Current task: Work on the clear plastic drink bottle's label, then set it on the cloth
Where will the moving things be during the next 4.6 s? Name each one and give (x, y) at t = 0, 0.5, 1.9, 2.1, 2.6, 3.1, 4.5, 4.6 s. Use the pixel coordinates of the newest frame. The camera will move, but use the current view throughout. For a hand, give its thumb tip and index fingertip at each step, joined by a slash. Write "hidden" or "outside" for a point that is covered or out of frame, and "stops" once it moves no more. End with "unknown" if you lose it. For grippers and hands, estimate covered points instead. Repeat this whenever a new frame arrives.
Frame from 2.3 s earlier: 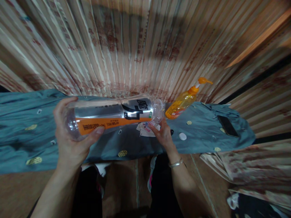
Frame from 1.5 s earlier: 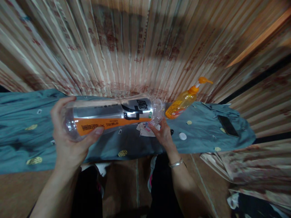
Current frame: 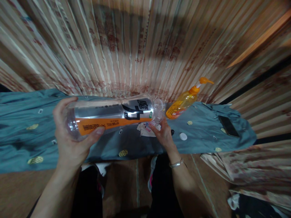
left hand: (106, 129)/(75, 97) (106, 129)/(76, 97) (104, 129)/(76, 99) (103, 131)/(76, 100) (103, 130)/(75, 100) (102, 130)/(75, 101) (101, 130)/(71, 100) (101, 131)/(70, 100)

